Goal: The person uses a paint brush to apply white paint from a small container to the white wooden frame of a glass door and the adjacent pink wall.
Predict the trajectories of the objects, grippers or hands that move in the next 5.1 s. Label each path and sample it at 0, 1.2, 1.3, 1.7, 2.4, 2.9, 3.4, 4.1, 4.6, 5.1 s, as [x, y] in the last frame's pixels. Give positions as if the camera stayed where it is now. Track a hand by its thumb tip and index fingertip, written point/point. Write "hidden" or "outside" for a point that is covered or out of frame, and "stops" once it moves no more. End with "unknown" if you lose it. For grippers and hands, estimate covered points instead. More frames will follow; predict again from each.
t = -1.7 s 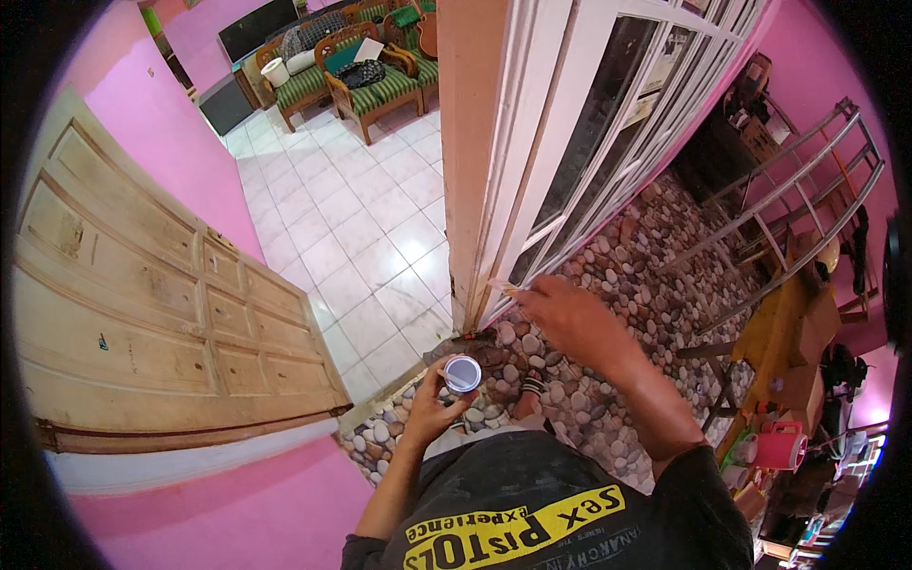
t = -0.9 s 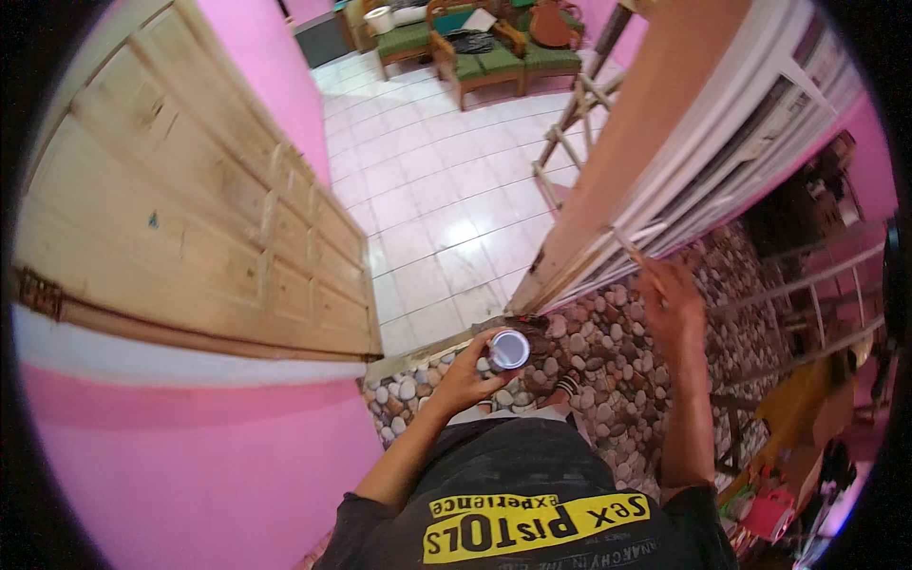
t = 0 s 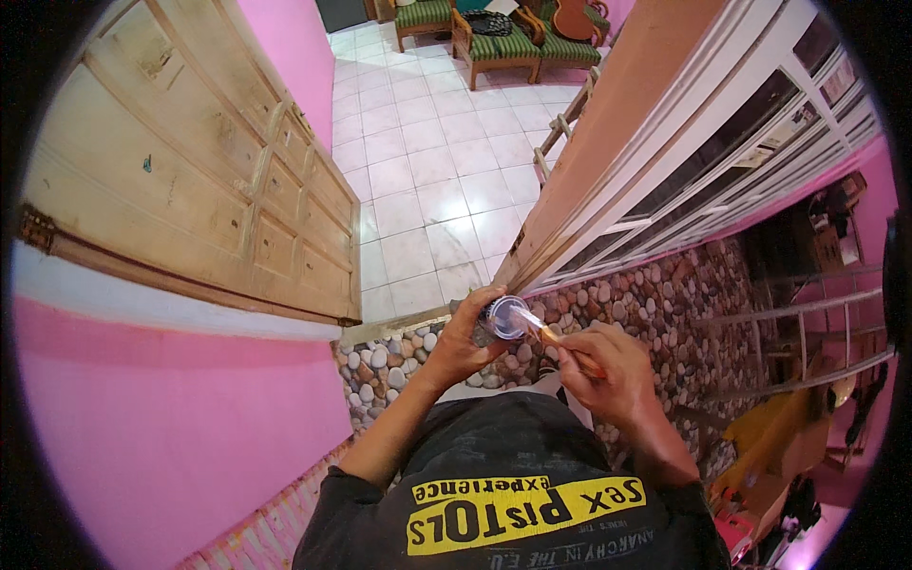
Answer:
small round paint can: [506, 318] [581, 329] [578, 329] [551, 355] [545, 360] [545, 364] [539, 367] [541, 363] [544, 363] [557, 354]
wooden-handled paint brush: [550, 336] [638, 315] [634, 304] [583, 287] [585, 255] [580, 256] [556, 284] [562, 291] [564, 275] [584, 283]
left hand: [511, 342]/[504, 290] [595, 344]/[575, 311] [597, 343]/[571, 311] [572, 365]/[541, 337] [565, 370]/[532, 346] [565, 371]/[533, 349] [563, 375]/[527, 352] [565, 373]/[529, 347] [566, 370]/[531, 348] [578, 363]/[547, 339]
right hand: [563, 356]/[568, 339] [657, 310]/[649, 307] [656, 301]/[648, 300] [600, 287]/[587, 288] [598, 270]/[581, 264] [593, 270]/[579, 258] [565, 287]/[556, 285] [569, 289]/[559, 299] [569, 288]/[559, 290] [591, 294]/[581, 295]

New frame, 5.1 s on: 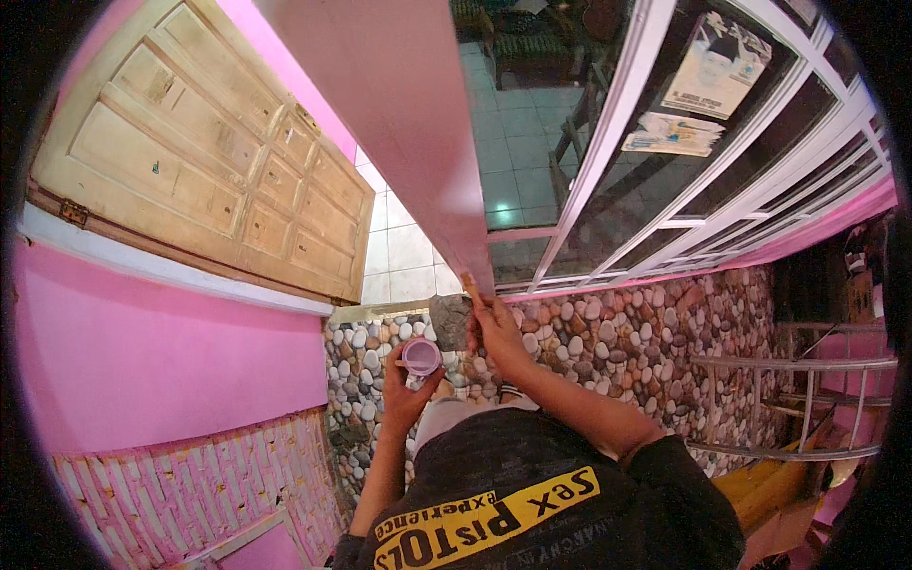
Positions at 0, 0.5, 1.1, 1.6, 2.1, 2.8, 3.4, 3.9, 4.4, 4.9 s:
small round paint can: [420, 358] [461, 352] [538, 314] [566, 320] [576, 326] [563, 321] [481, 335] [445, 339] [437, 343] [432, 347]
wooden-handled paint brush: [473, 292] [528, 309] [617, 345] [589, 322] [600, 322] [620, 315] [547, 299] [502, 293] [494, 289] [500, 297]
left hand: [442, 372]/[413, 341] [479, 371]/[456, 337] [543, 335]/[538, 292] [565, 338]/[568, 298] [582, 347]/[575, 305] [579, 338]/[558, 301] [499, 349]/[474, 317] [466, 355]/[441, 322] [458, 359]/[434, 325] [451, 361]/[428, 331]
right hand: [476, 305]/[471, 304] [538, 321]/[536, 308] [622, 366]/[631, 354] [590, 347]/[595, 337] [604, 343]/[610, 336] [630, 315]/[629, 308] [564, 311]/[554, 309] [508, 296]/[503, 296] [498, 295]/[494, 296] [504, 299]/[496, 297]

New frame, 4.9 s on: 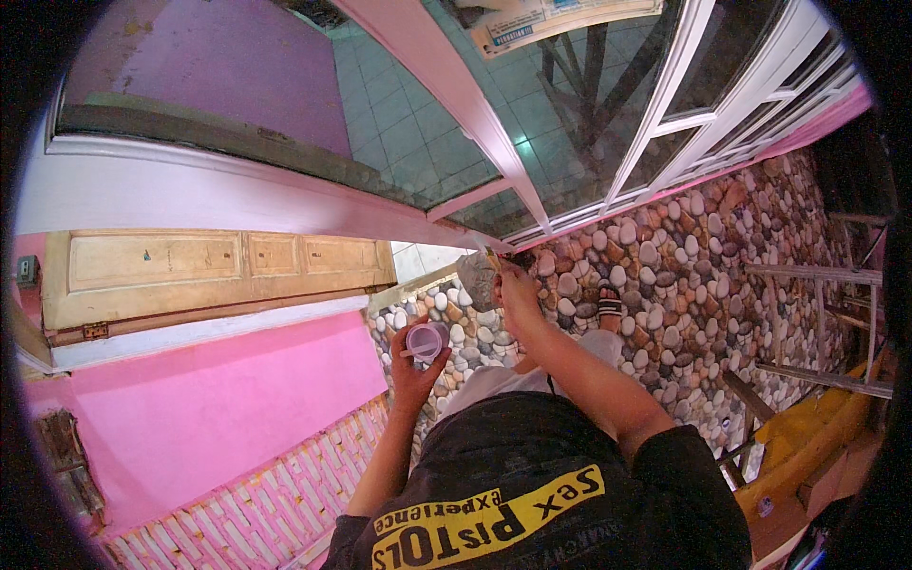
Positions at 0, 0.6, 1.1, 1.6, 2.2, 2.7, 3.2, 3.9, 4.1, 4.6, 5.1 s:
small round paint can: [425, 342] [429, 346] [433, 345] [433, 347] [434, 348] [433, 348] [434, 348] [432, 344] [438, 336] [472, 317] [481, 314]
wooden-handled paint brush: [494, 262] [475, 254] [468, 252] [462, 255] [467, 260] [471, 259] [463, 264] [482, 270] [475, 287] [475, 329] [477, 323]
left hand: [449, 351]/[416, 326] [453, 354]/[419, 329] [456, 355]/[423, 329] [457, 358]/[423, 332] [457, 359]/[423, 333] [457, 361]/[425, 334] [457, 358]/[426, 332] [455, 355]/[423, 328] [459, 345]/[428, 320] [487, 332]/[458, 298] [493, 330]/[466, 295]
right hand: [498, 264]/[491, 263] [481, 259]/[473, 259] [472, 260]/[464, 255] [469, 267]/[459, 256] [474, 272]/[464, 263] [475, 266]/[467, 262] [475, 279]/[463, 270] [490, 279]/[487, 272] [492, 298]/[490, 285] [493, 353]/[486, 332] [484, 345]/[487, 330]

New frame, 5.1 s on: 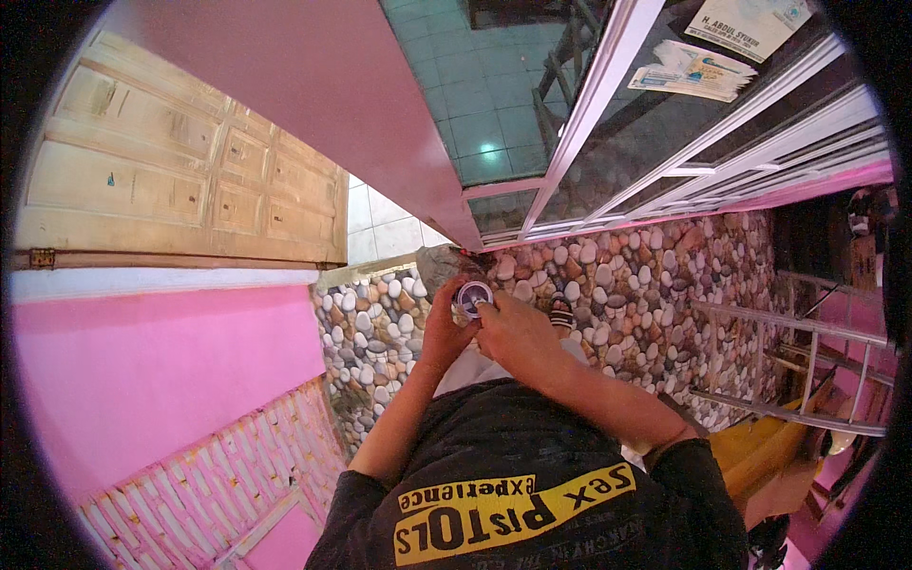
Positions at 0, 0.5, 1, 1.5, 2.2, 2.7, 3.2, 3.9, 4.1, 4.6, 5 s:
small round paint can: [473, 301] [477, 288] [454, 283] [400, 281] [398, 278] [414, 278] [461, 283] [477, 297] [471, 295] [454, 285] [427, 299]
wooden-handled paint brush: [482, 306] [520, 301] [509, 283] [473, 248] [464, 242] [481, 295] [486, 327] [478, 305] [470, 306] [506, 298] [496, 272]
left hand: [482, 318]/[462, 279] [488, 309]/[473, 269] [468, 299]/[457, 267] [413, 299]/[406, 266] [409, 298]/[404, 262] [422, 298]/[419, 259] [464, 300]/[459, 259] [475, 317]/[476, 275] [473, 313]/[473, 272] [463, 304]/[457, 265] [440, 316]/[426, 281]
right hand: [486, 329]/[490, 315] [538, 312]/[534, 302] [521, 299]/[516, 289] [477, 261]/[481, 253] [468, 258]/[474, 250] [490, 318]/[493, 305] [490, 354]/[496, 337] [473, 329]/[476, 313] [470, 323]/[476, 311] [517, 314]/[517, 303] [491, 278]/[500, 259]

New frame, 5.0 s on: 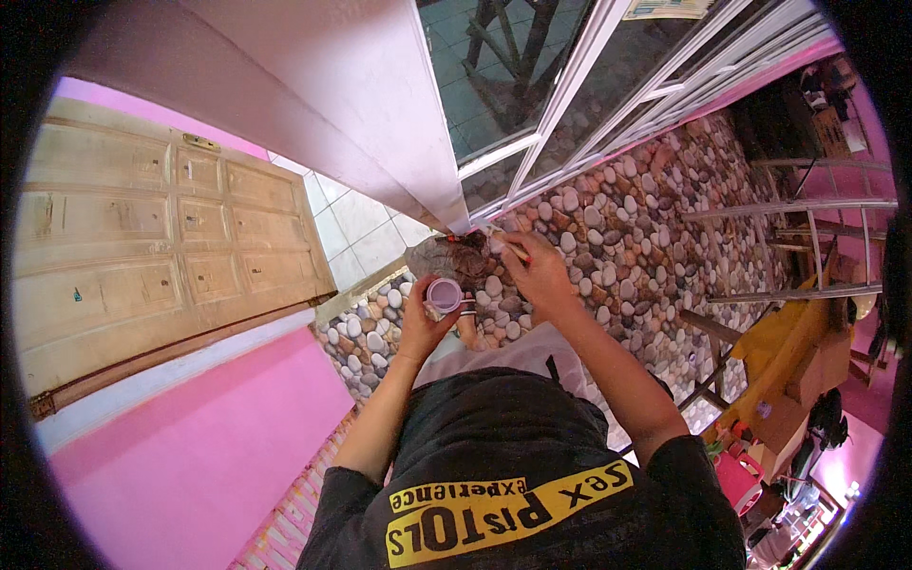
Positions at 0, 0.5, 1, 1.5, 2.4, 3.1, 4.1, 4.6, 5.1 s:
small round paint can: [443, 296] [428, 309] [429, 305] [427, 306] [423, 309] [417, 309] stops
wooden-handled paint brush: [509, 245] [467, 216] [468, 211] [488, 244] [472, 217] [470, 231] [476, 242] stops
left hand: [463, 309]/[436, 278] [449, 319]/[422, 292] [449, 317]/[423, 289] [449, 317]/[422, 288] [445, 321]/[417, 291] [439, 322]/[413, 292] stops
right hand: [507, 252]/[509, 231] [478, 235]/[473, 219] [475, 234]/[471, 211] [491, 259]/[490, 233] [479, 228]/[475, 217] [476, 244]/[472, 226] [480, 260]/[480, 244] stops

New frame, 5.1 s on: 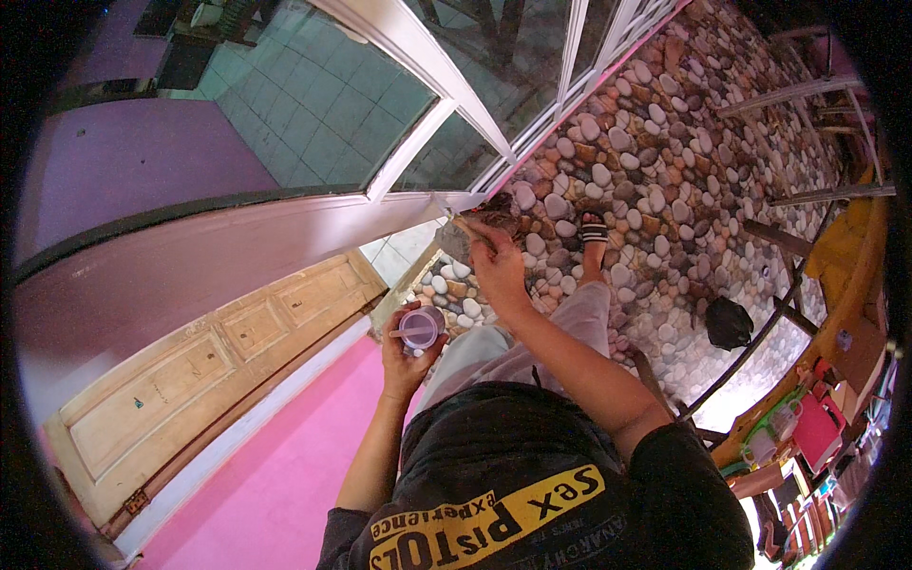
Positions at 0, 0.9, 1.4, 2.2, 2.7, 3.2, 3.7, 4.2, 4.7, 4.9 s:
small round paint can: [419, 329] [448, 294] [487, 272] [489, 275] [475, 272] [433, 302] stops
wooden-handled paint brush: [466, 228] [526, 270] [503, 310] [525, 298] [543, 279] [477, 229] [466, 224] [472, 225] [461, 226] [473, 224]
left hand: [446, 338]/[409, 309] [472, 306]/[436, 272] [499, 291]/[469, 249] [504, 294]/[477, 251] [499, 285]/[466, 245] [459, 313]/[420, 280] [460, 316]/[422, 283] [460, 314]/[421, 280] stops
right hand: [477, 246]/[471, 231] [563, 293]/[554, 268] [531, 348]/[513, 330] [542, 316]/[543, 295] [565, 290]/[563, 284] [493, 238]/[488, 237] [479, 231]/[477, 226] stops

